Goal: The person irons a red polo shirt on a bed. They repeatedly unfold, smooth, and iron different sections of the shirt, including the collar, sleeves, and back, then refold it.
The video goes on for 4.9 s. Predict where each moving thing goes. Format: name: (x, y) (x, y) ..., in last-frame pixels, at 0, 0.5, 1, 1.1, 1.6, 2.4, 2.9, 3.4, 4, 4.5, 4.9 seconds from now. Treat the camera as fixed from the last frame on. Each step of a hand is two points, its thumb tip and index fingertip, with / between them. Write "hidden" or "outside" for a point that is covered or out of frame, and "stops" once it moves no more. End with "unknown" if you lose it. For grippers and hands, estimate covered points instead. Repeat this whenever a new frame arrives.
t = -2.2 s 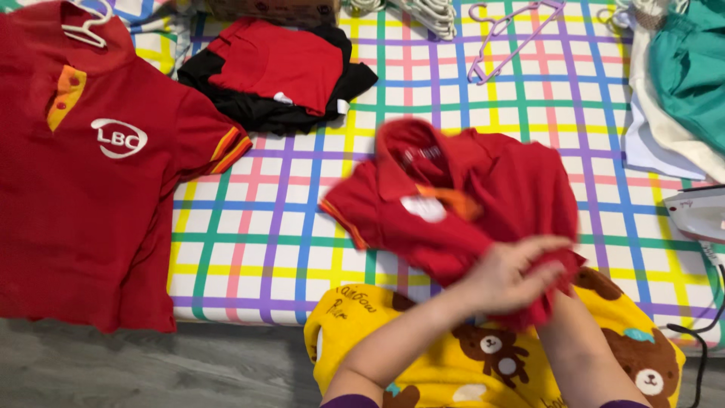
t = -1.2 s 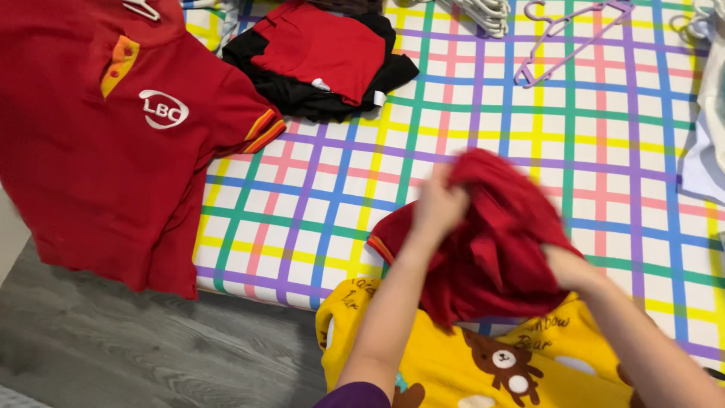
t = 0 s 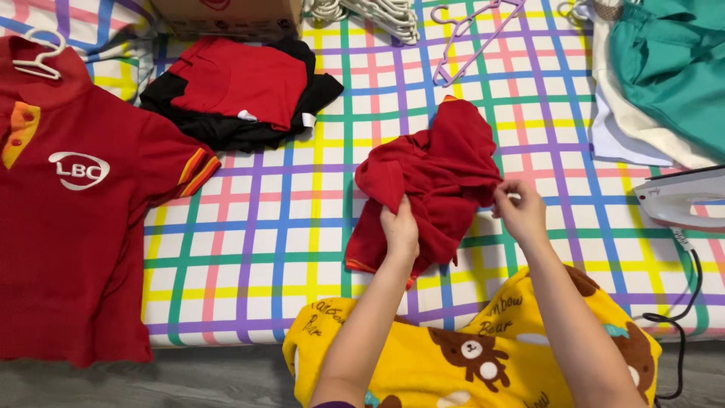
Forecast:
red polo shirt with orange trim: (431, 187) (427, 192) (470, 185) (475, 189) (472, 201) (429, 215) (500, 195) (467, 67) (448, 233) (435, 223) (432, 211)
left hand: (403, 197)/(400, 190) (457, 235)/(452, 221) (478, 237)/(488, 218) (477, 236)/(453, 195) (489, 255)/(482, 215) (352, 172)/(371, 160) (396, 213)/(392, 184) unknown
right hand: (495, 193)/(496, 190) (439, 220)/(435, 200) (478, 194)/(481, 152) (462, 214)/(474, 169) (477, 190)/(484, 162) (482, 235)/(465, 211) (719, 139)/outside outside (578, 287)/(577, 274) (471, 196)/(477, 160) (547, 188)/(548, 175)

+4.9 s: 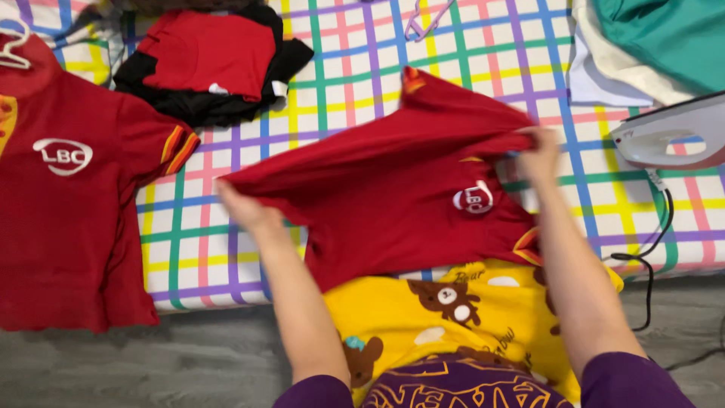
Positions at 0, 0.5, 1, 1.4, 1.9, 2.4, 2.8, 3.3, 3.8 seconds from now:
red polo shirt with orange trim: (397, 181) (423, 227) (397, 235) (391, 238) (436, 248) (437, 237) (430, 249) (431, 237) (526, 226)
left hand: (227, 184)/(233, 171) (427, 241)/(412, 199) (478, 232)/(480, 211) (458, 219)/(478, 189) (448, 195)/(467, 190) (429, 200)/(445, 193) (422, 224)/(404, 220) (416, 209)/(397, 220) (403, 220)/(396, 218)
right hand: (515, 149)/(515, 135) (477, 213)/(473, 193) (470, 203)/(494, 185) (493, 190)/(513, 172) (485, 203)/(492, 185) (515, 181)/(511, 172) (518, 227)/(547, 206) (536, 197)/(523, 178) outside

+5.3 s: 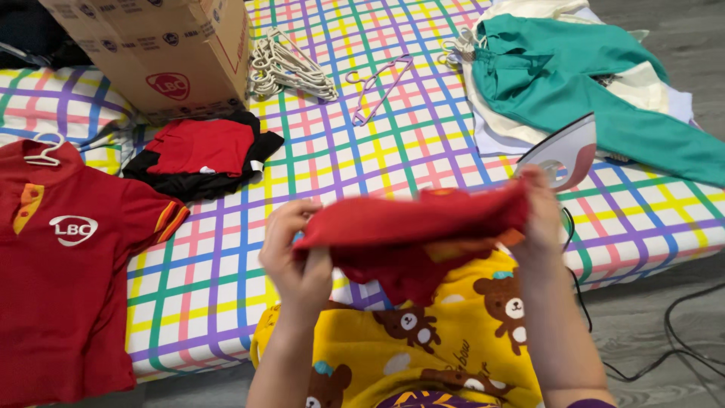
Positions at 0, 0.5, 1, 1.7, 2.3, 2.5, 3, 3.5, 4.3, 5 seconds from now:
red polo shirt with orange trim: (413, 236) (416, 261) (414, 258) (421, 268) (418, 261) (416, 246) (414, 263) (415, 269) (418, 274) (411, 274)
white and pink clothes iron: (563, 156) (563, 156) (563, 156) (563, 156) (563, 156) (572, 158) (477, 135) (453, 180) (397, 181) (376, 188)
left hand: (321, 228)/(317, 230) (293, 224)/(301, 221) (336, 186)/(336, 198) (436, 200)/(440, 192) (457, 200)/(453, 186) (391, 200)/(383, 185) (356, 211)/(354, 214) (350, 200)/(349, 209) (337, 212)/(329, 222) (321, 225)/(316, 224)
right hand: (528, 181)/(522, 169) (536, 177)/(536, 171) (451, 188)/(453, 174) (468, 192)/(469, 180) (598, 196)/(641, 195) (575, 185)/(611, 185) (492, 154)/(502, 139) (455, 193)/(468, 175) (399, 194)/(406, 176) (383, 201)/(387, 182)

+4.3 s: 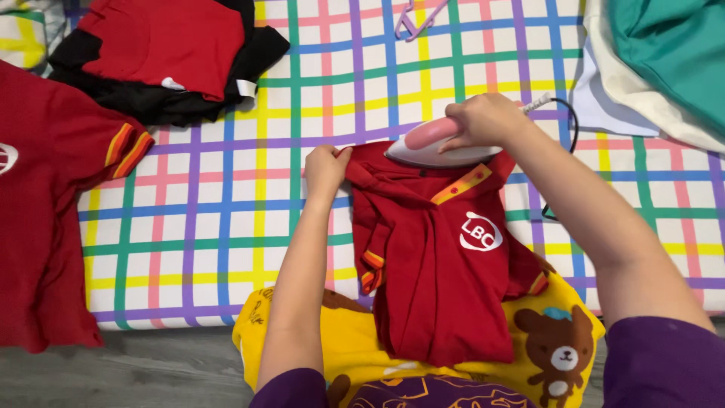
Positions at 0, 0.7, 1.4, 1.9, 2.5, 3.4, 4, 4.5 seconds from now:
red polo shirt with orange trim: (436, 247) (428, 247) (418, 244) (420, 246) (409, 248) (399, 246) (414, 241) (414, 241)
white and pink clothes iron: (444, 144) (411, 149) (367, 143) (376, 157) (334, 150) (352, 141) (449, 135) (585, 90)
left hand: (349, 148)/(337, 157) (326, 163)/(320, 159) (306, 162)/(305, 169) (336, 189)/(321, 192) (305, 190)/(304, 197) (316, 177)/(315, 169) (369, 187)/(349, 156) (370, 189)/(350, 158)
right hand: (439, 152)/(456, 122) (416, 157)/(426, 126) (373, 149)/(381, 120) (384, 165)/(389, 132) (338, 156)/(350, 125) (355, 147)/(370, 115) (451, 128)/(479, 101) (590, 108)/(620, 105)

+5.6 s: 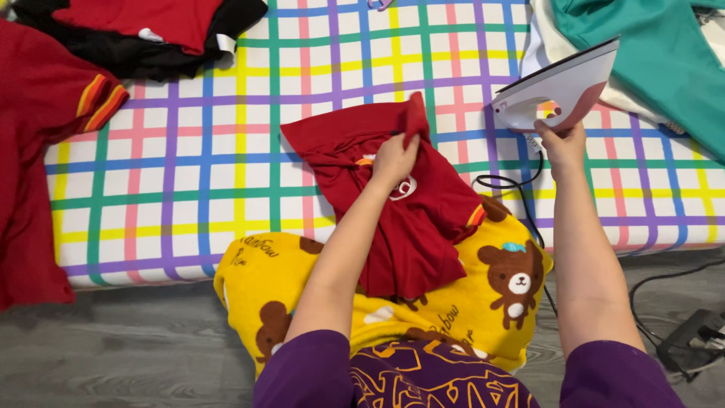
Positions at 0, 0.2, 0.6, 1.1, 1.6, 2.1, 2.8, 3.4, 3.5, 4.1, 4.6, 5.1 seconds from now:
red polo shirt with orange trim: (397, 198) (392, 200) (405, 206) (425, 280) (422, 260) (394, 189) (388, 189) (388, 192) (388, 193) (392, 194) (391, 190) (383, 191)
white and pink clothes iron: (557, 93) (558, 93) (559, 82) (559, 82) (559, 82) (559, 82) (559, 82) (472, 116) (451, 119) (396, 107) (370, 105) (348, 108)
left hand: (418, 138)/(411, 137) (406, 136)/(399, 124) (423, 156)/(426, 131) (438, 263)/(468, 244) (271, 279)/(242, 263) (306, 123)/(296, 118) (326, 133)/(306, 125) (324, 137)/(315, 129) (323, 137)/(314, 128) (320, 137)/(311, 126) (300, 127)/(293, 123) (265, 113)/(252, 100)
right hand: (539, 123)/(554, 112) (539, 124)/(562, 111) (510, 161)/(533, 158) (463, 227)/(442, 202) (577, 261)/(586, 246) (479, 125)/(493, 115) (541, 142)/(592, 134) (482, 121)/(502, 97) (458, 126)/(482, 102) (402, 115)/(420, 87) (382, 114)/(400, 85) (357, 117)/(374, 89)

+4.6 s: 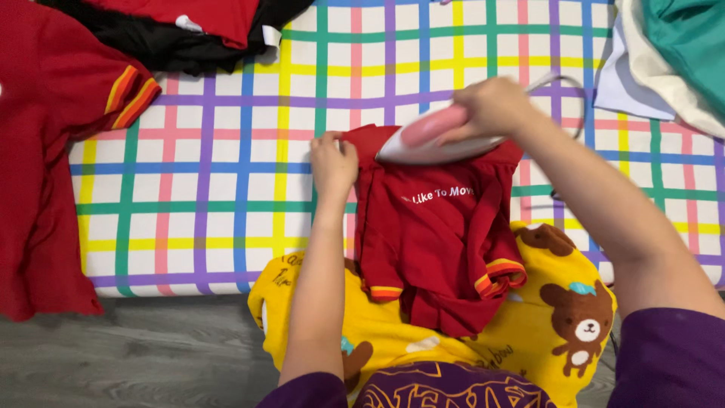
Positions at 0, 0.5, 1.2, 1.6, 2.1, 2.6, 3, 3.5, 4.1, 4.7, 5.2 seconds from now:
red polo shirt with orange trim: (442, 223) (432, 224) (432, 224) (432, 224) (432, 224) (432, 224) (434, 225) (432, 222) (433, 211) (415, 158) (437, 154)
white and pink clothes iron: (436, 137) (413, 139) (474, 145) (526, 138) (556, 126) (653, 118) (651, 115) (662, 106) stops
left hand: (346, 143)/(338, 136) (315, 131)/(302, 116) (381, 146)/(381, 122) (391, 150)/(379, 123) (389, 157)/(376, 130) (388, 151)/(372, 120) (390, 147)/(359, 114) (377, 134)/(369, 119) (381, 100)/(390, 100) (345, 92)/(316, 96) (341, 101)/(304, 63)
right hand: (443, 143)/(464, 112) (415, 143)/(435, 113) (471, 138)/(504, 116) (521, 132)/(558, 115) (546, 110)/(579, 110) (622, 114)/(636, 114) (609, 122)/(625, 113) (592, 163)/(665, 156) (472, 223)/(481, 200) (501, 150)/(538, 120) (530, 183)/(536, 165)

